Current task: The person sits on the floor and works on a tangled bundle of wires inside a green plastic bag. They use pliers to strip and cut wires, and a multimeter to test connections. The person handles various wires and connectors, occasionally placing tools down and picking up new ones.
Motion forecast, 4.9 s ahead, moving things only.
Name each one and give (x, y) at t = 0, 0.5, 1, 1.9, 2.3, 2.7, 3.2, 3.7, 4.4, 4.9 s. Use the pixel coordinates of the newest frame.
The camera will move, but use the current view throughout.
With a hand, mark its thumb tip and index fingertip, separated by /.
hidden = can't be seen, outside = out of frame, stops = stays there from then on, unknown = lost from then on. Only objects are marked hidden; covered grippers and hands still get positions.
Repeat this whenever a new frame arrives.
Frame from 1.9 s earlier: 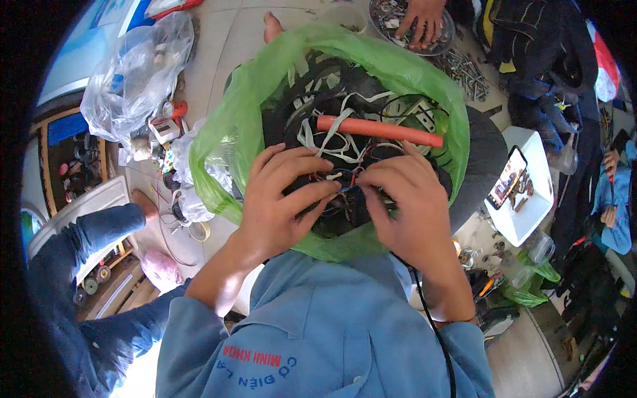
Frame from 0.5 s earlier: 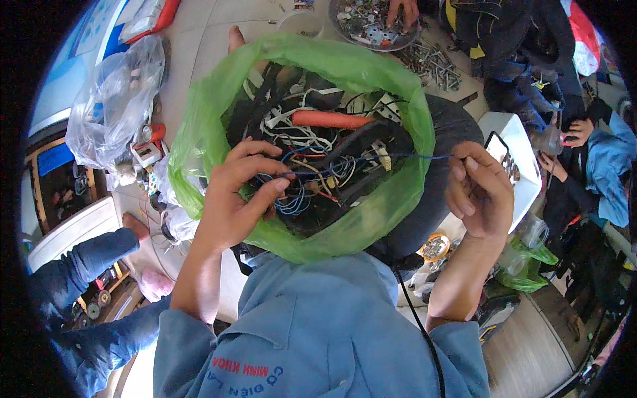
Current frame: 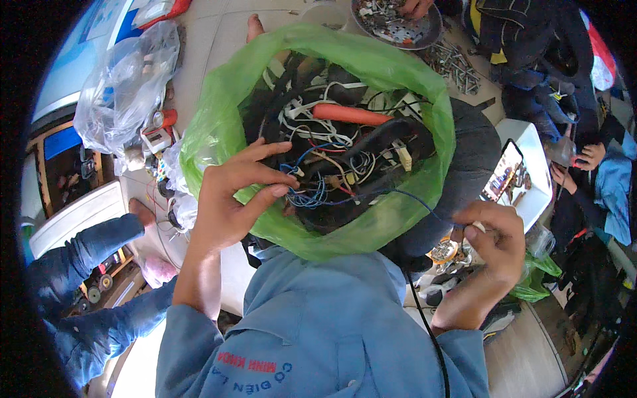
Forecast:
tangled wire harness with black sleeve and connectors: (336, 176) (328, 176) (333, 191) (308, 211) (314, 193) (299, 171) (297, 200) (299, 200) (272, 194) (342, 185)
left hand: (283, 189)/(287, 179) (288, 221)/(284, 206) (277, 234)/(275, 224) (292, 212)/(282, 195) (282, 194)/(291, 201) (193, 160)/(227, 163) (241, 246)/(254, 249) (288, 209)/(268, 197) (260, 201)/(283, 109) (333, 172)/(333, 157)
right hand: (469, 225)/(467, 204) (376, 240)/(358, 197) (361, 275)/(363, 256) (332, 206)/(332, 181) (349, 157)/(324, 85) (397, 117)/(385, 86) (328, 180)/(316, 162) (327, 185)/(313, 162) (374, 163)/(328, 98) (391, 185)/(380, 160)

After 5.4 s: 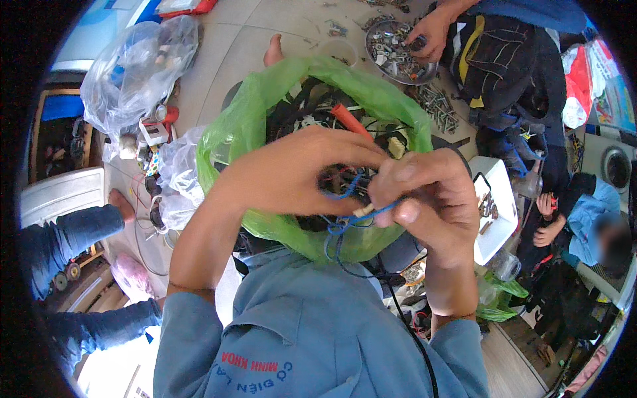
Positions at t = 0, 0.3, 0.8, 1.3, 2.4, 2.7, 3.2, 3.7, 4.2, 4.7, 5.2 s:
tangled wire harness with black sleeve and connectors: (350, 201) (365, 196) (378, 176) (331, 177) (362, 173) (348, 194) (337, 185) (343, 177) (360, 180) (378, 173) (365, 193)
left hand: (356, 208)/(388, 167) (353, 193)/(362, 181) (350, 180)/(370, 141) (253, 176)/(254, 194) (342, 180)/(344, 156) (356, 195)/(366, 169) (330, 171)/(330, 165) (323, 163)/(326, 152) (297, 139)/(301, 132) (267, 112)/(250, 71) (397, 195)/(386, 197)
right hand: (399, 209)/(400, 173) (438, 188)/(438, 154) (469, 154)/(454, 108) (405, 148)/(398, 128) (426, 172)/(431, 164) (381, 183)/(390, 175) (394, 162)/(408, 156) (388, 183)/(395, 171) (497, 170)/(479, 164) (505, 170)/(486, 179) (429, 163)/(434, 147)

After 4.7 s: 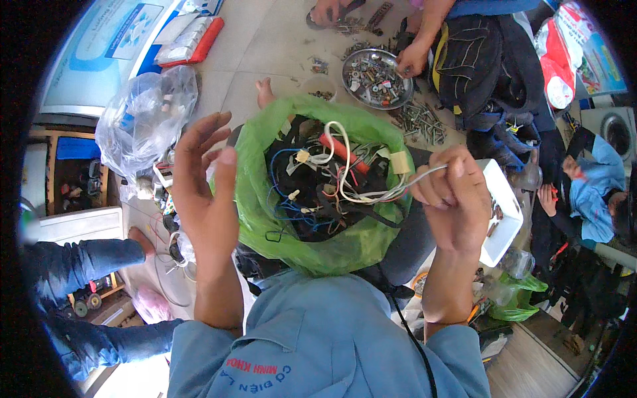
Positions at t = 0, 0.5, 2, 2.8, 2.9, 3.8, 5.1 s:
tangled wire harness with black sleeve and connectors: (336, 187) (326, 205) (281, 199) (288, 190) (297, 188) (335, 174) (313, 171)
left hand: (242, 153)/(228, 124) (326, 198)/(334, 204) (188, 165)/(217, 148) (230, 163)/(247, 148) (270, 178)/(264, 151) (359, 196)/(343, 127) (318, 203)/(315, 190)
right hand: (455, 159)/(440, 173) (384, 170)/(385, 156) (348, 222)/(346, 201) (331, 190)/(333, 181) (336, 190)/(339, 180) (361, 180)/(354, 189) (362, 106)/(348, 92)

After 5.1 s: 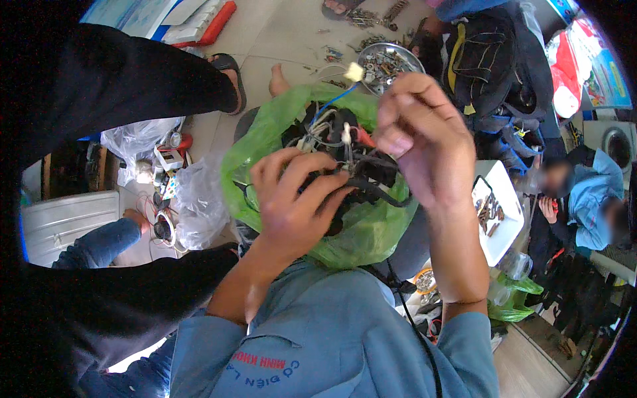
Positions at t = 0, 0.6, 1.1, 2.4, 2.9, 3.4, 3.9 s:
tangled wire harness with black sleeve and connectors: (346, 159) (349, 162) (376, 140) (343, 149) stops
left hand: (341, 192)/(342, 179) (296, 192)/(308, 187) (377, 152)/(366, 109) (319, 180)/(322, 178) (295, 152)/(314, 160) (308, 165)/(318, 167) (303, 177)/(309, 169)
right hand: (408, 99)/(396, 84) (474, 105)/(467, 79) (490, 82)/(475, 41) (378, 178)/(385, 171) (387, 166)/(381, 163) (389, 177)/(381, 173) (385, 187)/(387, 179)

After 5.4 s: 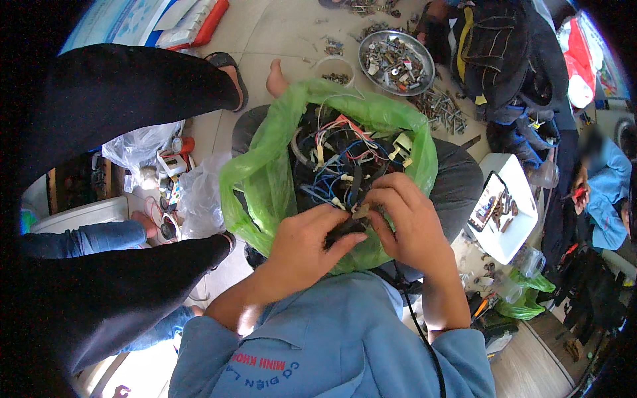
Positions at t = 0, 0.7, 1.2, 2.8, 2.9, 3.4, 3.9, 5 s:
tangled wire harness with black sleeve and connectors: (343, 181) (354, 192) (353, 192) (334, 204) (336, 219) (334, 229) (335, 238) (351, 213)
left hand: (355, 236)/(350, 221) (317, 219)/(313, 224) (339, 222)/(339, 224) (299, 228)/(318, 225) (304, 233)/(323, 233) (315, 257)/(312, 260) (313, 273)/(325, 269) (340, 246)/(338, 244)
right hand: (370, 215)/(374, 198) (413, 196)/(419, 193) (381, 221)/(378, 208) (344, 235)/(338, 211) (332, 242)/(324, 214) (340, 211)/(338, 196) (327, 218)/(331, 211) (368, 251)/(374, 236)

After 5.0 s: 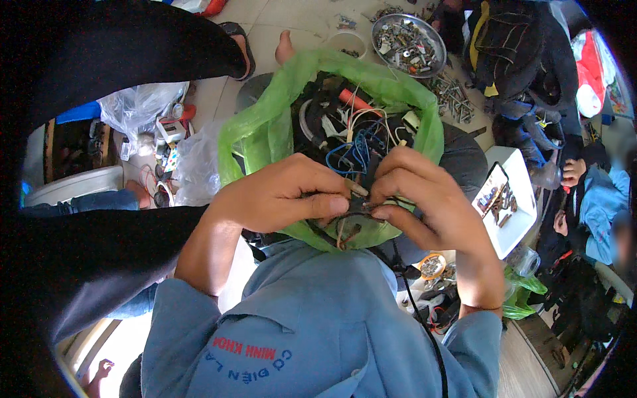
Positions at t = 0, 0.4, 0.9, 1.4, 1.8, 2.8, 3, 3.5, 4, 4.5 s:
tangled wire harness with black sleeve and connectors: (356, 177) (380, 175) (363, 169) (369, 155) (360, 164) (345, 172) (354, 168) (377, 166) (382, 164) (379, 160)
left hand: (342, 211)/(339, 212) (361, 218)/(345, 207) (244, 197)/(311, 145) (291, 208)/(298, 171) (305, 206)/(314, 190) (311, 219)/(321, 186) (310, 225)/(313, 189) (337, 245)/(342, 214) (335, 218)/(330, 213) (338, 211)/(333, 206)
right hand: (371, 219)/(380, 202) (399, 226)/(413, 207) (437, 161)/(434, 160) (413, 151)/(416, 167) (424, 146)/(415, 156) (378, 175)/(367, 166) (409, 161)/(405, 153) (372, 225)/(372, 211) (381, 223)/(386, 208) (385, 232)/(386, 219)

